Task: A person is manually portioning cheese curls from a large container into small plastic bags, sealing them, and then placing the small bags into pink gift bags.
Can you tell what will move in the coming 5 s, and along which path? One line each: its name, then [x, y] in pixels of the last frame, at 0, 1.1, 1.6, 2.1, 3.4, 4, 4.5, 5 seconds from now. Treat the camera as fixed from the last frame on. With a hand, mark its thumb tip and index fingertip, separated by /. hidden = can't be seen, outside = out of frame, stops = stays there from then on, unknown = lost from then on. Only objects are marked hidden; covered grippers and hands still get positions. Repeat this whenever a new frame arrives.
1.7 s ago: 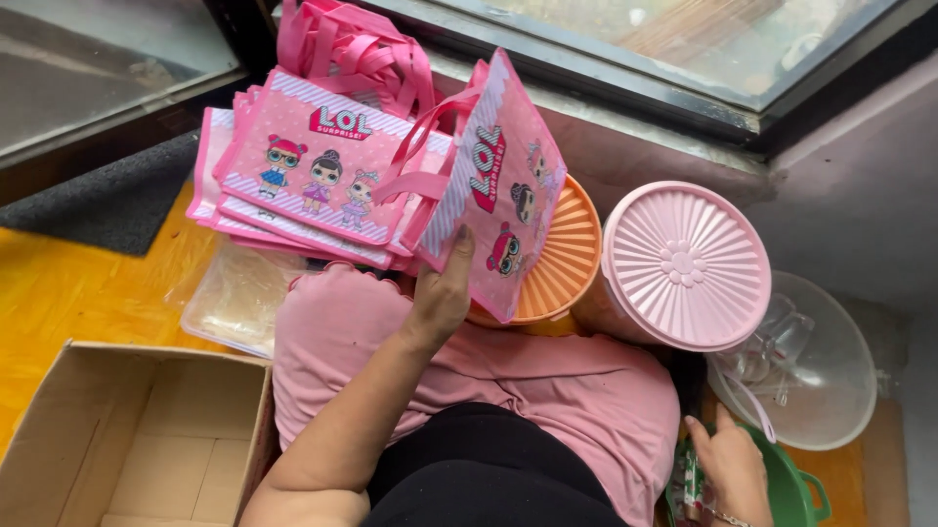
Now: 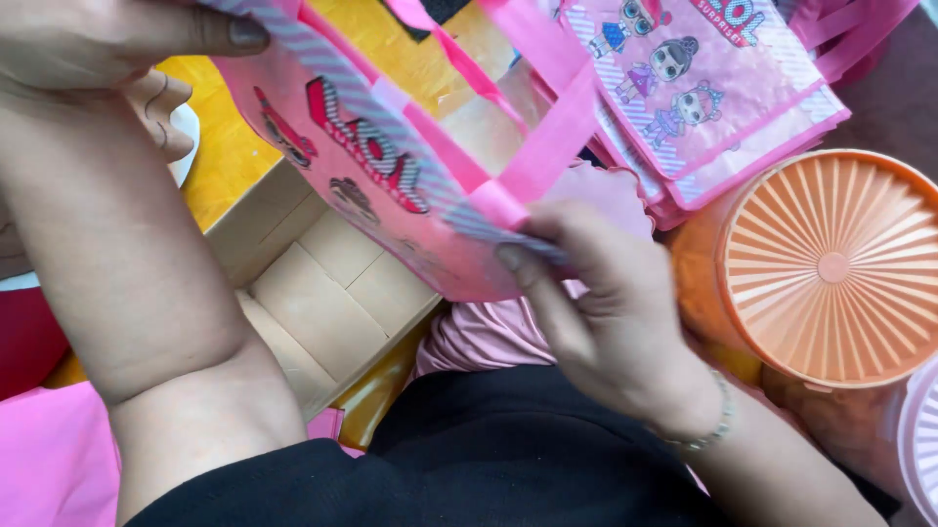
pink LOL gift bag: [393, 154] [332, 302] [395, 306] [302, 300] [262, 328] [281, 320] stops
right hand: [519, 254]/[517, 229] [424, 366]/[404, 318] [456, 334]/[441, 300] [466, 327]/[456, 295] [457, 278]/[461, 282] [459, 300]/[461, 265] [577, 292]/[574, 275] [578, 280]/[576, 268]

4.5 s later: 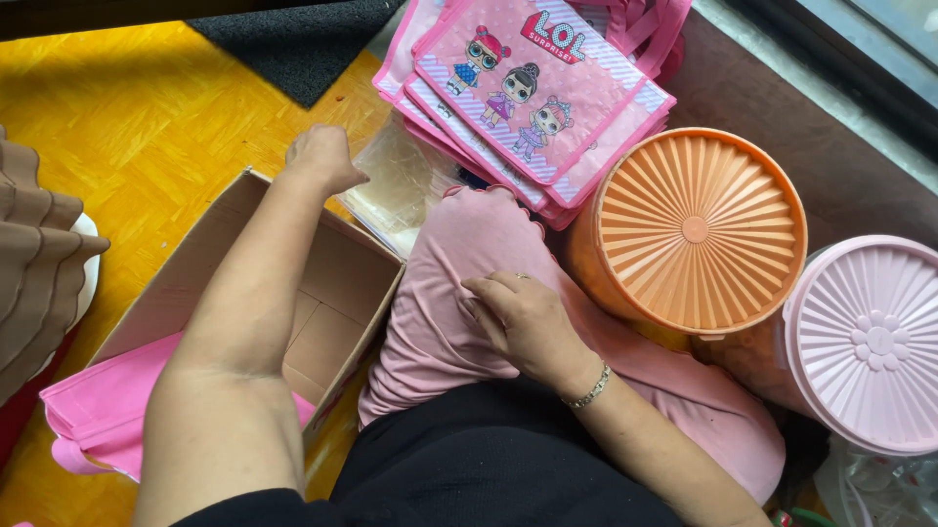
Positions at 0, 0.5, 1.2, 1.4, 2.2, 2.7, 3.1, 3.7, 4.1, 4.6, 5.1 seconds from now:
small clear zip bag: [396, 183] [396, 183] [396, 183] [396, 183] [388, 178] [394, 177] [395, 176] [387, 168] [387, 160] [438, 176] [453, 196]
left hand: [362, 178]/[339, 151] [352, 169]/[339, 155] [345, 161]/[339, 146] [344, 168]/[343, 163] [344, 154]/[343, 151] [360, 159]/[346, 158] [350, 151]/[346, 159] [372, 145]/[343, 145] [360, 138]/[350, 133] [419, 162]/[424, 144] [422, 184]/[430, 179]
right hand: [470, 303]/[463, 287] [469, 292]/[466, 281] [461, 296]/[458, 283] [462, 295]/[459, 282] [460, 295]/[457, 282] [463, 297]/[460, 282] [462, 297]/[458, 281] [463, 297]/[459, 282] [463, 294]/[459, 280] [465, 241]/[510, 157] [497, 197]/[494, 200]

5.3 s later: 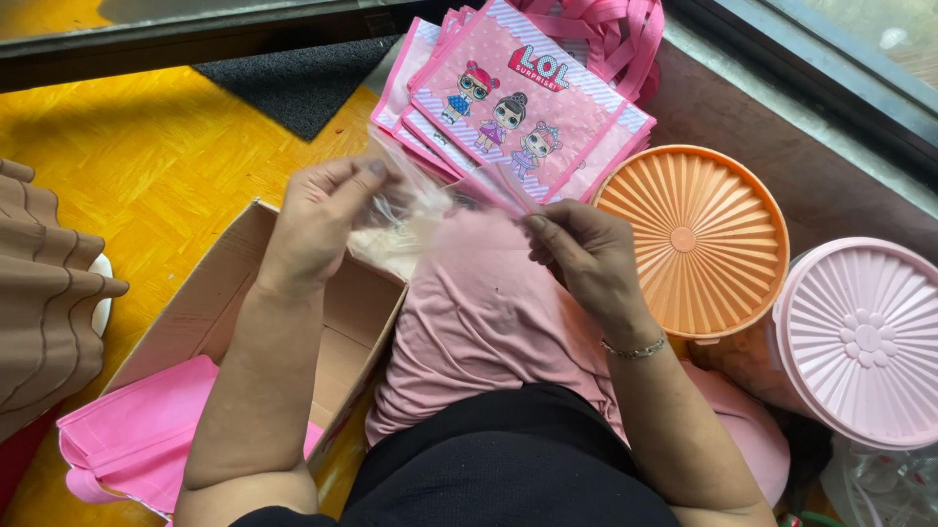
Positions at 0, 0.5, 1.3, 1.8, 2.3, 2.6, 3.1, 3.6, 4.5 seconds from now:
small clear zip bag: [476, 202] [558, 207] [610, 287] [661, 345] [654, 359] [652, 356] [654, 358] [656, 351] [567, 299]
left hand: [380, 164]/[396, 175] [420, 228]/[413, 199] [622, 293]/[606, 292] [665, 339]/[635, 333] [638, 363]/[614, 347] [627, 364]/[609, 350] [621, 346]/[610, 344] [597, 369]/[612, 338] [598, 331]/[603, 261]
right hand: [532, 219]/[527, 222] [633, 211]/[627, 201] [679, 283]/[688, 259] [709, 330]/[712, 339] [735, 376]/[740, 378] [735, 373]/[740, 376] [763, 392]/[763, 401] [767, 375]/[751, 375] [683, 339]/[716, 322]

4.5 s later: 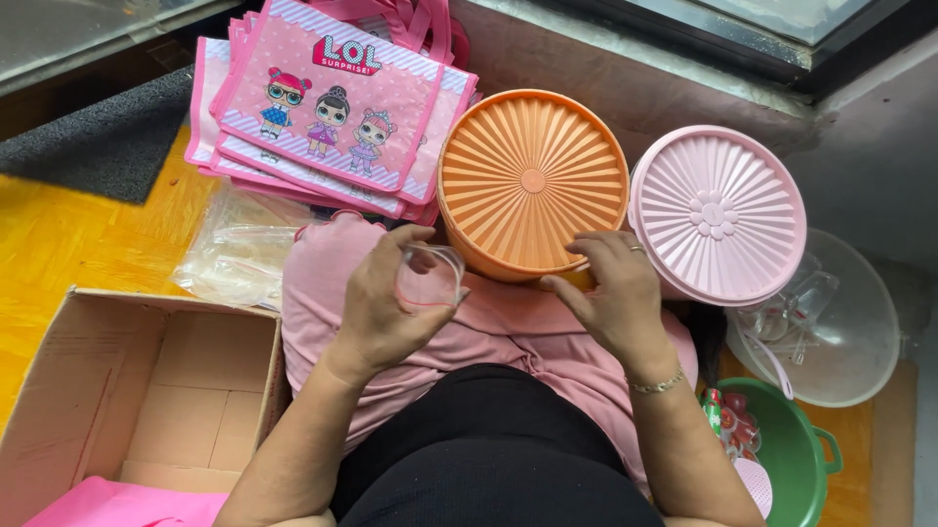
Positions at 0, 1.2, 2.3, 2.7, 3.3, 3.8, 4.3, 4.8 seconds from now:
small clear zip bag: [429, 278] [383, 272] [417, 278] [474, 297] [465, 258] [454, 255] [453, 249] [466, 262]
orange ribbed lid: [533, 181] [534, 185] [534, 159] [683, 91] [724, 215] stops
pale pink plastic rice paddle: [764, 353] [764, 353] [764, 353] [759, 351] [753, 350] [750, 349] [876, 311] [552, 150]
left hand: [462, 300]/[435, 232] [419, 280]/[392, 234] [452, 291]/[432, 243] [502, 307]/[487, 268] [497, 268]/[473, 216] [498, 281]/[459, 211] [490, 267]/[455, 211] [497, 278]/[465, 229]
right hand: [547, 277]/[567, 251] [558, 275]/[559, 257] [549, 241]/[550, 238] [705, 224]/[711, 218] [716, 312]/[748, 290] [759, 348]/[761, 355] [883, 336]/[884, 334] [538, 162]/[540, 163]

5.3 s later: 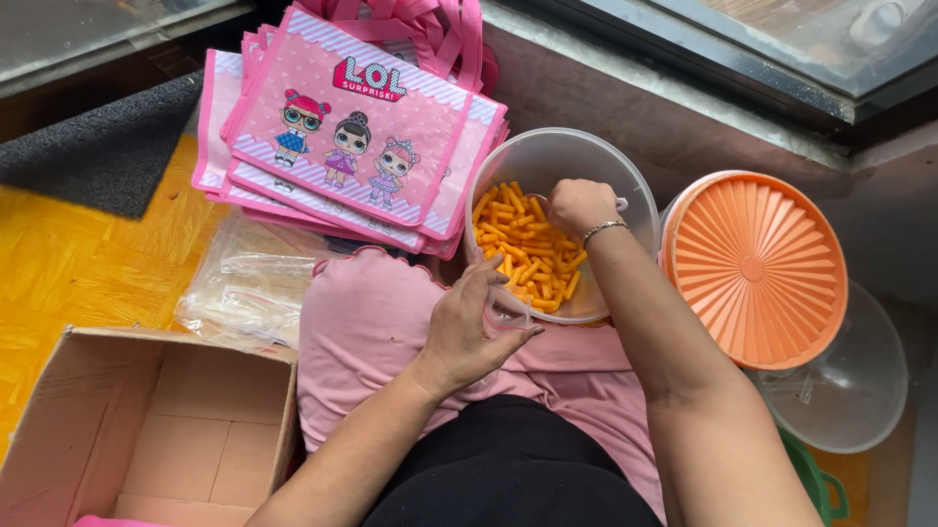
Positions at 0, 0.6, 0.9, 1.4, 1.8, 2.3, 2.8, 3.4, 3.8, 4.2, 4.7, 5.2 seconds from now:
small clear zip bag: [504, 312] [507, 311] [507, 311] [507, 314] [508, 314] [506, 312] [491, 289] [555, 222] [596, 222] [574, 214] [552, 212] [560, 215]
pale pink plastic rice paddle: [569, 205] [564, 195] [578, 210] [562, 218] [555, 228] [543, 243] [540, 233] [665, 214] [705, 197] [652, 207] [648, 224] [669, 228]
scoop of orange cheese curls: hidden hidden hidden hidden hidden [502, 238] [504, 223] [632, 195] [620, 192] [571, 214] [551, 212] [560, 215]
left hand: [537, 330]/[505, 284] [539, 329]/[506, 283] [539, 329]/[506, 283] [540, 333]/[508, 286] [541, 331]/[509, 284] [541, 331]/[507, 282] [532, 311]/[487, 245] [579, 246]/[550, 174] [627, 243]/[603, 165] [583, 224]/[568, 174] [546, 218]/[536, 179] [556, 224]/[547, 170]
right hand: [550, 200]/[553, 214] [546, 206]/[550, 212] [564, 207]/[564, 215] [546, 216]/[545, 222] [526, 228]/[531, 234] [538, 246]/[531, 251] [551, 232]/[538, 234] [681, 226]/[660, 230] [690, 204]/[693, 196] [657, 215]/[653, 199] [653, 236]/[643, 220] [682, 241]/[661, 223]

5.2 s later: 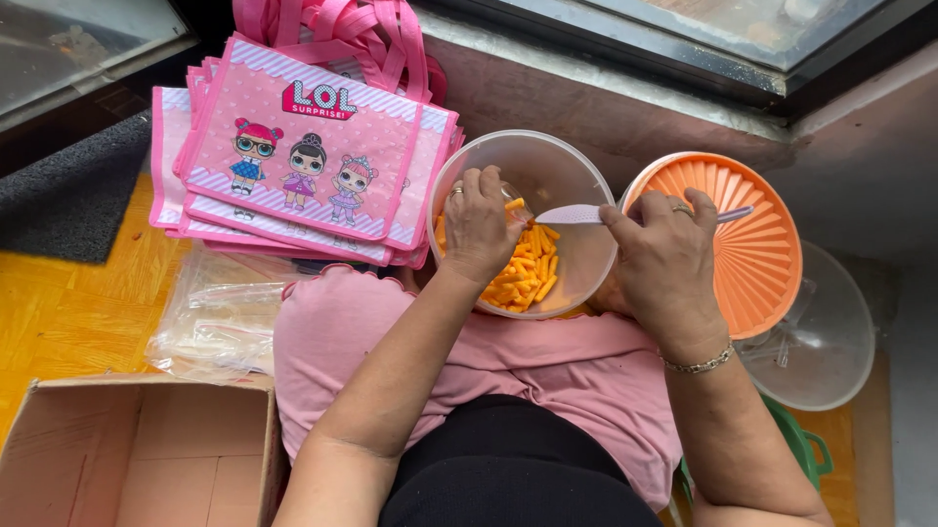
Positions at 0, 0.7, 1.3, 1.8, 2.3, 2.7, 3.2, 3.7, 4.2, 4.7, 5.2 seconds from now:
small clear zip bag: [514, 214] [502, 215] [490, 209] [486, 209] [487, 209] [486, 210] [484, 209] [485, 209] [394, 197] [410, 194] [525, 208]
pale pink plastic rice paddle: [613, 215] [556, 209] [548, 223] [544, 231] [537, 231] [532, 236] [532, 236] [525, 237] [509, 228] [548, 221] [640, 209]
scoop of orange cheese curls: [514, 214] [498, 218] [489, 219] [485, 220] [486, 221] [485, 224] [484, 222] [484, 222] [436, 214] [444, 213] hidden
scoop of orange cheese curls: hidden hidden hidden hidden hidden hidden hidden hidden [485, 216] [526, 201] [612, 182]
left hand: [513, 222]/[496, 171] [532, 226]/[492, 165] [521, 214]/[472, 167] [519, 214]/[472, 173] [521, 216]/[471, 175] [518, 216]/[469, 174] [519, 214]/[469, 173] [517, 213]/[468, 173] [427, 173]/[343, 143] [452, 179]/[372, 141] [550, 225]/[514, 153]
right hand: [627, 226]/[605, 211] [516, 207]/[524, 203] [523, 221]/[522, 231] [515, 238]/[516, 235] [509, 233]/[509, 230] [508, 246]/[501, 240] [500, 250]/[501, 252] [504, 252]/[505, 257] [512, 231]/[500, 231] [551, 222]/[537, 222] [642, 205]/[627, 205]

